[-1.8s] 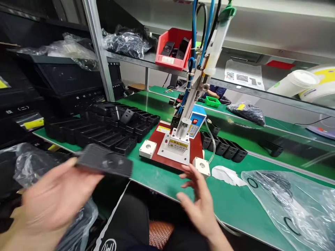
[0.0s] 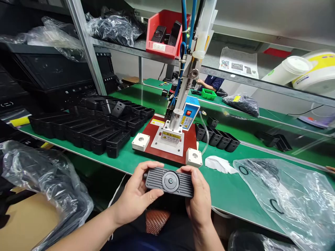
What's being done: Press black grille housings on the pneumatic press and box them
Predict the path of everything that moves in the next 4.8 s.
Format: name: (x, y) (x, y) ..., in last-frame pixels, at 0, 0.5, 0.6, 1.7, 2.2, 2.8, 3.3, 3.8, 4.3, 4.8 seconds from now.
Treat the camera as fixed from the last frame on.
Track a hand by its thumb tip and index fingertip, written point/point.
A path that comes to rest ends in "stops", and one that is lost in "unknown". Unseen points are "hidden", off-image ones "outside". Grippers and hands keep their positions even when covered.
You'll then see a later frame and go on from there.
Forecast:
black grille housing: (170, 182) (181, 193) (182, 191) (185, 119) (179, 109) (178, 111) (179, 111) stops
black rubber ring: (243, 170) (243, 170) (243, 170) (243, 170) (243, 170) (243, 170) (243, 170) (243, 170) (244, 173) (228, 148)
left hand: (160, 189)/(157, 167) (159, 195)/(160, 179) (158, 193)/(159, 185) (178, 116)/(176, 107) (171, 100)/(174, 101) (168, 103)/(172, 104) (169, 102)/(173, 103) (166, 113)/(166, 106) (145, 156)/(145, 152) (146, 156)/(147, 155)
right hand: (194, 170)/(183, 170) (221, 201)/(208, 191) (218, 197)/(207, 185) (202, 118)/(197, 114) (192, 106)/(187, 106) (190, 106)/(186, 107) (193, 110)/(187, 109) (195, 122)/(195, 115) (244, 176)/(244, 173) (228, 153)/(228, 155)

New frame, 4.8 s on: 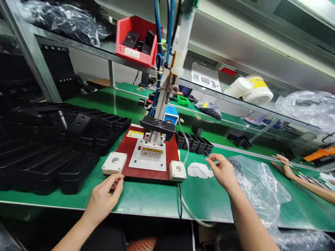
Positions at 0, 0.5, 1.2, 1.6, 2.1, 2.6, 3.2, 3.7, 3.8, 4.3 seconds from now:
black rubber ring: (206, 155) (156, 121) hidden hidden hidden hidden hidden hidden hidden hidden
left hand: (122, 181)/(123, 178) (119, 179)/(122, 180) (113, 180)/(114, 178) (120, 175)/(119, 164) (120, 169)/(117, 162) (121, 167)/(119, 158) stops
right hand: (206, 160)/(206, 161) (162, 124)/(161, 127) (172, 145)/(172, 135) (182, 176)/(181, 167) (179, 176)/(177, 171) (189, 171)/(189, 164) (184, 166)/(181, 169) stops

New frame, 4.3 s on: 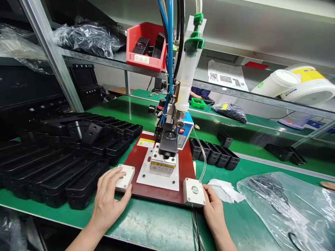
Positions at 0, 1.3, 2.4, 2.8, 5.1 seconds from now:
left hand: (128, 183)/(126, 173) (128, 182)/(127, 173) (127, 183)/(126, 173) (128, 182)/(126, 172) (132, 188)/(128, 178)

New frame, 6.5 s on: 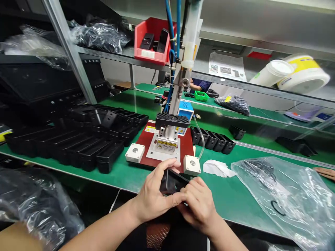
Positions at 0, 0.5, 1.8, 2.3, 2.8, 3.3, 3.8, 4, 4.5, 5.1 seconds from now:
black hollow plastic shell: (175, 183) (172, 178) (175, 159) (174, 115) stops
left hand: (183, 196)/(175, 160) (169, 177)/(155, 148) (174, 163)/(164, 146) (172, 109)/(167, 109) (169, 108)/(168, 108) (164, 108)/(167, 110) (163, 109)/(168, 108) (163, 109)/(168, 108) (164, 109)/(168, 107) (161, 108)/(167, 109)
right hand: (180, 195)/(180, 200) (171, 191)/(181, 168) (190, 151)/(187, 148) (189, 106)/(182, 115) (188, 106)/(179, 112) (188, 107)/(178, 111) (188, 110)/(178, 111) (189, 111)/(178, 111) (188, 111)/(179, 109) (187, 109)/(179, 109)

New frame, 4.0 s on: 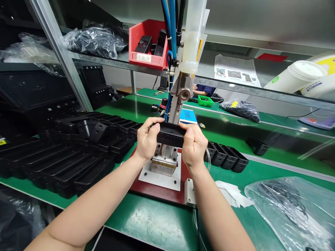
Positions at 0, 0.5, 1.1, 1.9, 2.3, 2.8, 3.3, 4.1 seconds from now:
black grille housing: (171, 141) (171, 141) (171, 141) (174, 138) (163, 223) outside outside outside
black hollow plastic shell: (171, 132) (170, 132) (170, 132) (174, 127) (165, 207) (176, 247) (176, 242) outside
left hand: (157, 124)/(164, 122) (159, 124)/(164, 121) (154, 122)/(164, 123) (159, 118)/(166, 120) outside/(182, 197) outside/(169, 229) outside/(183, 222) outside
right hand: (191, 128)/(177, 126) (189, 127)/(178, 124) (188, 125)/(178, 123) (194, 122)/(181, 120) (185, 208)/(164, 197) outside/(167, 218) (176, 227)/(173, 226) outside/(167, 249)

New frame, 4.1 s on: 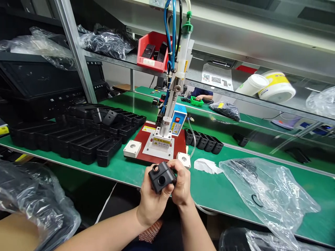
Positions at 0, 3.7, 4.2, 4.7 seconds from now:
black grille housing: hidden outside outside (50, 194)
left hand: (171, 184)/(163, 172) (39, 244)/(35, 245) outside outside/(32, 198)

